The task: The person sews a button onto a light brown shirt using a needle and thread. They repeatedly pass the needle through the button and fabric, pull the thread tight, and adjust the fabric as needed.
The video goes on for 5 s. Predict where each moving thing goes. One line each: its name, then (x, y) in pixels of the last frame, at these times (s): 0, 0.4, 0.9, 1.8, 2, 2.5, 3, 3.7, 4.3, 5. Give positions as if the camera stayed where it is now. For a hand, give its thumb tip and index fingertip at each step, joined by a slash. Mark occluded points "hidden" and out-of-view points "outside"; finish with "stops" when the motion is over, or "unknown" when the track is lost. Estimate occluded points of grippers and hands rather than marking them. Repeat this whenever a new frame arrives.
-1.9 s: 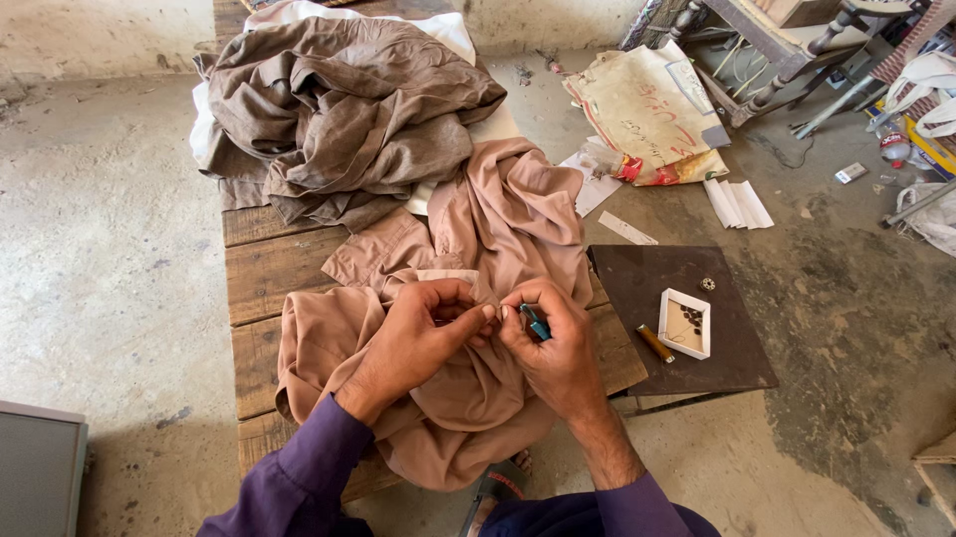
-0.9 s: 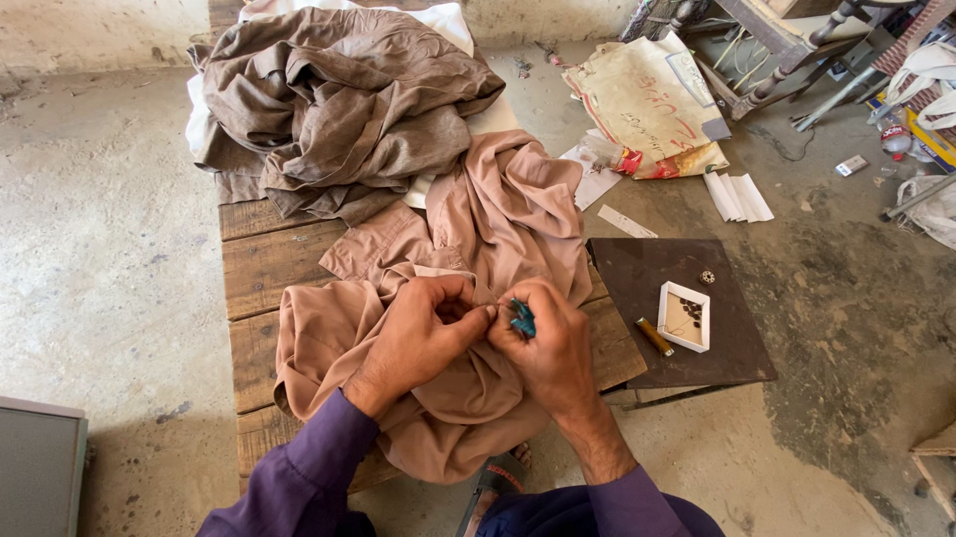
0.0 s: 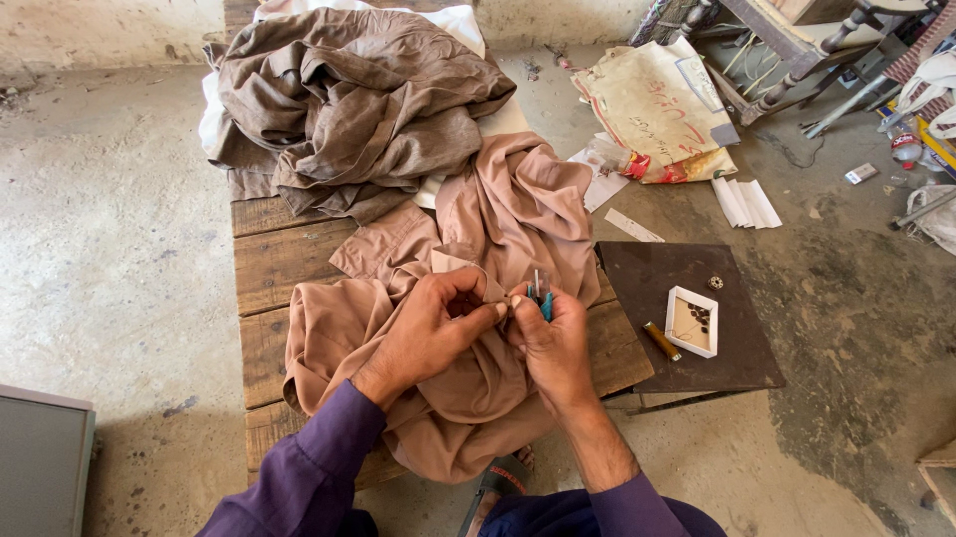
teal thread snips: (539, 300) (555, 290) (533, 320) (532, 322) (529, 320) (527, 318) (526, 315) (522, 306) (536, 324) (593, 298)
left hand: (498, 312)/(474, 317) (496, 300)/(496, 303) (497, 296)/(506, 290) (493, 301)/(503, 292) (493, 299)/(503, 290) (491, 301)/(502, 296) (493, 301)/(503, 295) (495, 298)/(503, 297) (495, 302)/(506, 295) (493, 331)/(493, 325)
right hand: (520, 298)/(510, 306) (539, 285)/(529, 287) (507, 306)/(517, 279) (507, 303)/(504, 288) (505, 306)/(500, 289) (509, 306)/(502, 290) (511, 305)/(498, 289) (521, 300)/(504, 290) (543, 293)/(516, 299) (570, 281)/(575, 287)

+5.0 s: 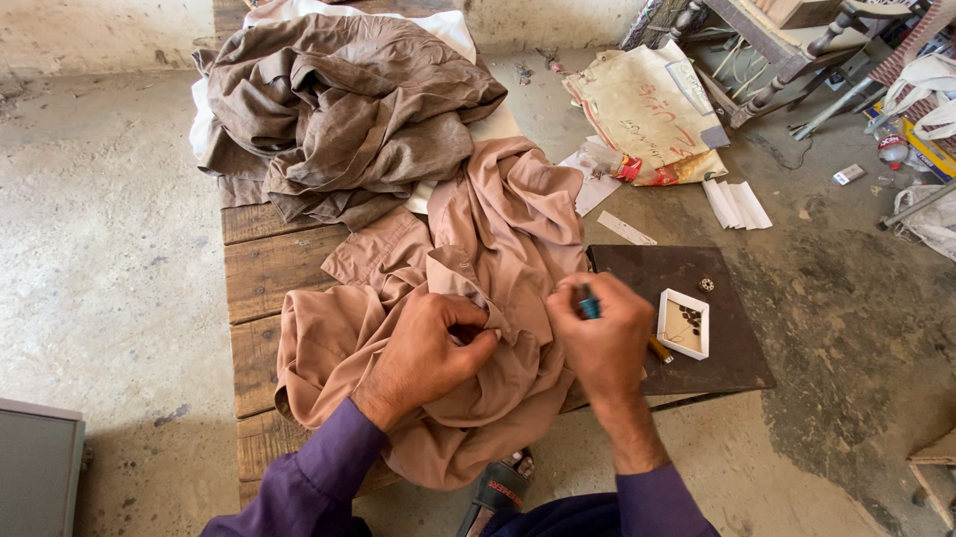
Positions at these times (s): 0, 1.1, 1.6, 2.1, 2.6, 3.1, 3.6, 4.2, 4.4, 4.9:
teal thread snips: (587, 303) (565, 320) (550, 323) (531, 327) (526, 320) (531, 320) (536, 314) (527, 329) (527, 329) (514, 322)
left hand: (488, 336)/(487, 330) (485, 328)/(484, 325) (478, 329)/(477, 331) (496, 317)/(495, 328) (493, 315)/(493, 330) (491, 308)/(491, 277) (492, 318)/(497, 311) (490, 318)/(495, 307) (492, 322)/(496, 312) (486, 324)/(491, 318)
right hand: (564, 286)/(569, 292) (537, 308)/(543, 305) (501, 319)/(503, 301) (500, 323)/(509, 314) (503, 312)/(519, 303) (501, 313)/(505, 309) (508, 309)/(506, 300) (498, 327)/(492, 302) (497, 329)/(493, 305) (503, 321)/(490, 306)

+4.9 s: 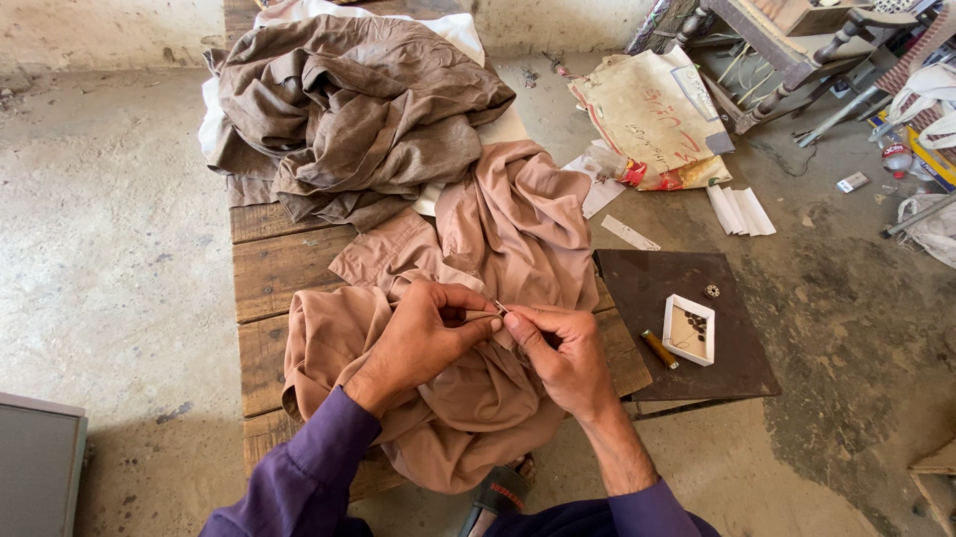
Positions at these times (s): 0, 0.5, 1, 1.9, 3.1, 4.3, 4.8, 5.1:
teal thread snips: (521, 324) (523, 332) (524, 333) (517, 334) (551, 317) (521, 359) (569, 326) (573, 314)
left hand: (493, 326)/(499, 319) (492, 325)/(496, 319) (489, 328)/(495, 321) (480, 330)/(484, 323) (489, 311)/(489, 321) (486, 297)/(473, 312) (491, 295)/(483, 312) (500, 303)/(488, 316)
right hand: (510, 323)/(498, 307) (504, 333)/(496, 306) (502, 333)/(493, 308) (494, 333)/(488, 309) (517, 303)/(516, 299) (499, 349)/(517, 344) (526, 307)/(530, 291) (546, 297)/(535, 301)

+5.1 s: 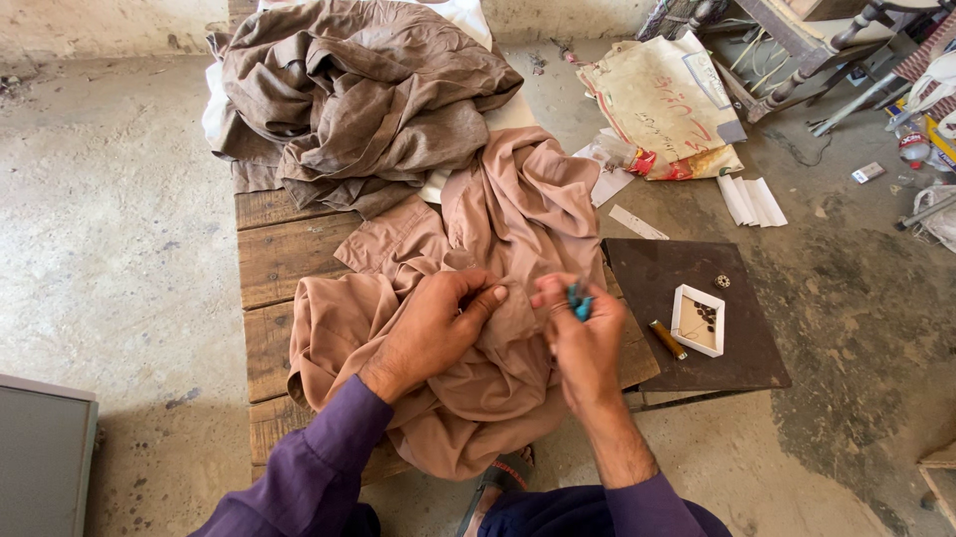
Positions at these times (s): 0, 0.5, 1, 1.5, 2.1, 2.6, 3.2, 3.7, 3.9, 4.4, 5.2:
teal thread snips: (578, 301) (550, 325) (526, 325) (608, 298) (535, 330) (580, 301) (583, 326) (637, 285) (639, 296) (605, 353) (589, 344)
left hand: (505, 290)/(493, 303) (507, 294)/(505, 288) (504, 306)/(502, 301) (504, 295)/(490, 306) (500, 296)/(496, 311) (494, 284)/(486, 315) (499, 285)/(491, 301) (492, 279)/(492, 291) (455, 237)/(455, 239) (485, 283)/(490, 268) (493, 277)/(495, 286)
right hand: (551, 285)/(540, 288) (521, 305)/(524, 287) (506, 316)/(531, 308) (576, 275)/(582, 264) (507, 321)/(515, 294) (565, 281)/(576, 280) (544, 351)/(547, 331) (604, 289)/(593, 296) (618, 290)/(619, 311) (594, 328)/(621, 338) (649, 294)/(655, 296)

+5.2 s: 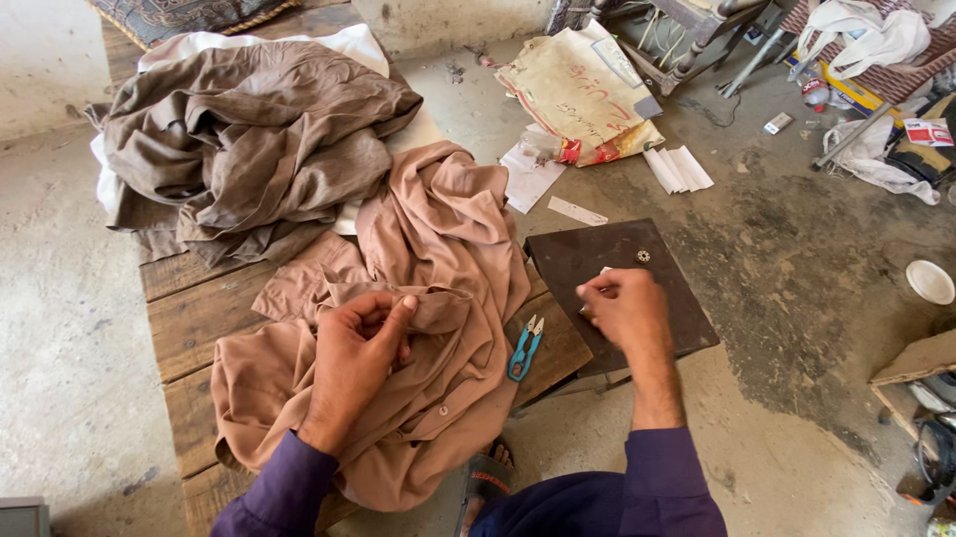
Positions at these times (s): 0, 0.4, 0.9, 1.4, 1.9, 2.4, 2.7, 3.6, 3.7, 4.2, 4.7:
small button: hidden hidden hidden hidden hidden (629, 289) (611, 303) (644, 258) (630, 248) (430, 309) (437, 304)
left hand: (413, 301)/(419, 309) (425, 309)/(431, 307) (432, 321)/(435, 322) (432, 324)/(435, 326) (433, 320)/(436, 321) (433, 318)/(438, 322) (431, 317)/(436, 321) (413, 301)/(432, 308) (412, 302)/(427, 305) (392, 296)/(391, 285) (411, 301)/(431, 312)
right hand: (580, 288)/(587, 288) (660, 284)/(663, 283) (610, 313)/(610, 291) (620, 297)/(622, 288) (614, 302)/(617, 300) (639, 294)/(633, 286) (614, 302)/(618, 296) (640, 258)/(649, 249) (625, 253)/(632, 239) (439, 323)/(431, 306) (446, 315)/(442, 296)

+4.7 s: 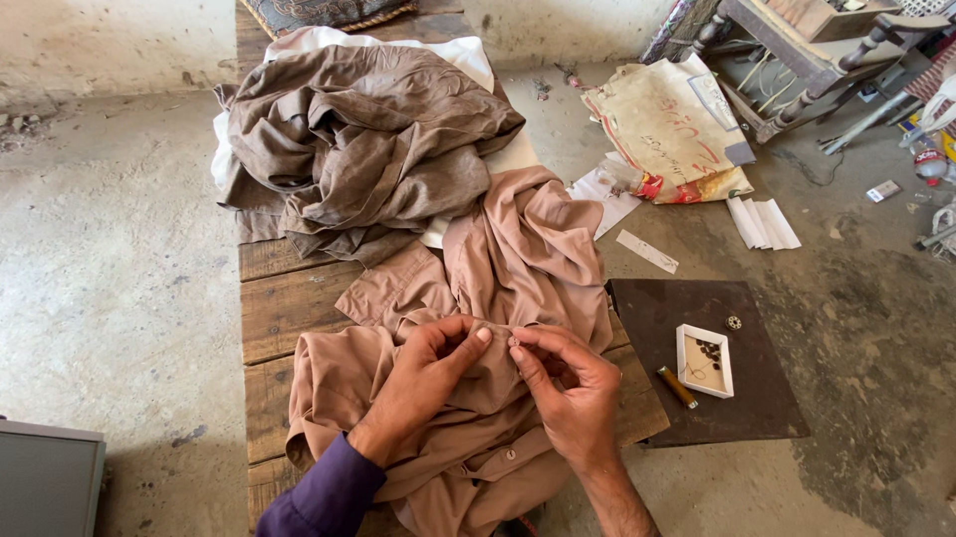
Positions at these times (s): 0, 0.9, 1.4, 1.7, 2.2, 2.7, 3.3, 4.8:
small button: (511, 340) (510, 342) (510, 342) (514, 339) (501, 354) (503, 354) (508, 353) (718, 355)
left hand: (486, 333)/(501, 345) (493, 338)/(506, 345) (498, 344)/(511, 347) (502, 368)/(509, 345) (490, 355)/(486, 365) (492, 353)/(495, 368) (491, 349)/(484, 367) (479, 348)/(486, 332)
right hand: (518, 353)/(518, 333) (510, 355)/(514, 340) (511, 356)/(516, 340) (515, 353)/(519, 340) (505, 367)/(507, 354) (507, 367)/(503, 351) (514, 362)/(510, 348) (722, 355)/(729, 358)

